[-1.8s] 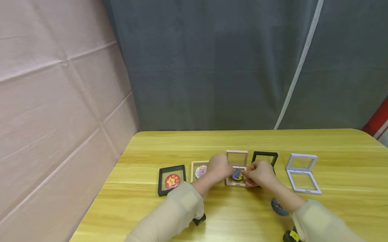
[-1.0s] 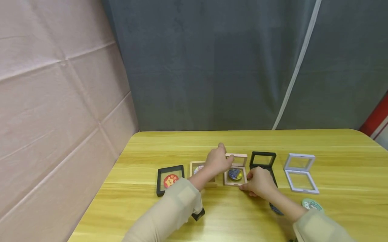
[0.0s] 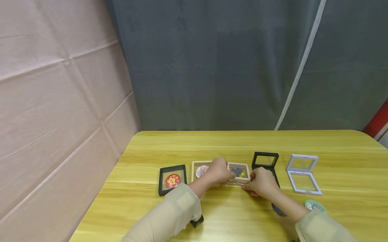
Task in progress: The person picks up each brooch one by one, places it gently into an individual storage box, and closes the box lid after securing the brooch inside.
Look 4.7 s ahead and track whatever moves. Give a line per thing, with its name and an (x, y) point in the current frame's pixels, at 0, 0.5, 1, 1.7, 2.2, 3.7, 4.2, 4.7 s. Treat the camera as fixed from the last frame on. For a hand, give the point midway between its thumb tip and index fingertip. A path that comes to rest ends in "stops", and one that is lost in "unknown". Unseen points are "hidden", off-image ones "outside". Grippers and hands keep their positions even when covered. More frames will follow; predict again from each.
light blue portrait brooch: (279, 209) (279, 209) (279, 209) (279, 209) (279, 209) (281, 206) (280, 205) (274, 196)
left hand: (233, 177) (234, 179) (234, 179) (234, 181) (233, 177) (272, 208) (269, 207) (267, 197)
right hand: (247, 188) (246, 188) (246, 188) (246, 188) (253, 187) (289, 212) (288, 208) (281, 199)

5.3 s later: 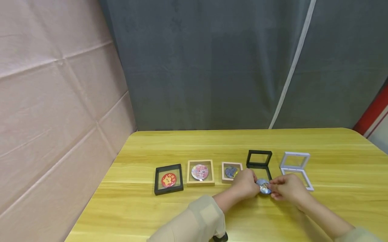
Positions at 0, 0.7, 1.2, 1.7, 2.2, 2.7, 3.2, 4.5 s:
light blue portrait brooch: (264, 187) (263, 180) (262, 176) stops
left hand: (258, 188) (256, 183) (257, 179) (257, 178) (257, 178) (257, 178) (258, 177) (250, 150)
right hand: (271, 189) (272, 181) (269, 178) (269, 176) (268, 175) (267, 175) (267, 176) (273, 183)

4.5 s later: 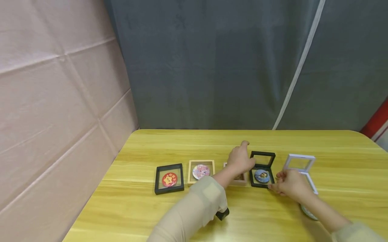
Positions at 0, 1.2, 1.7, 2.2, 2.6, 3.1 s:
left hand: (253, 152) (260, 162) (260, 170) (261, 173) (261, 179) (261, 183)

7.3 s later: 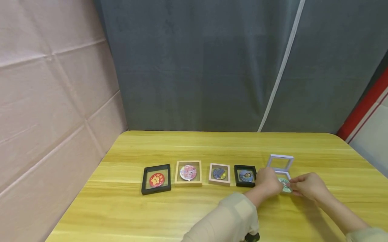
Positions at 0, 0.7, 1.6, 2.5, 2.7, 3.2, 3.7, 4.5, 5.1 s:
left hand: (279, 187) (277, 183) (278, 183) (279, 183) (278, 182) (277, 179) (270, 159) (277, 163) (282, 169)
right hand: (292, 187) (290, 182) (289, 180) (288, 181) (287, 181) (289, 181) (293, 187) (289, 189) (289, 188)

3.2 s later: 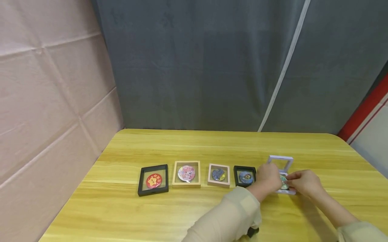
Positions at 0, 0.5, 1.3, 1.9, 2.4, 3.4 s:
left hand: (279, 181) (271, 160) (278, 165) (283, 171) (282, 184) (280, 187)
right hand: (290, 183) (295, 189) (290, 192) stops

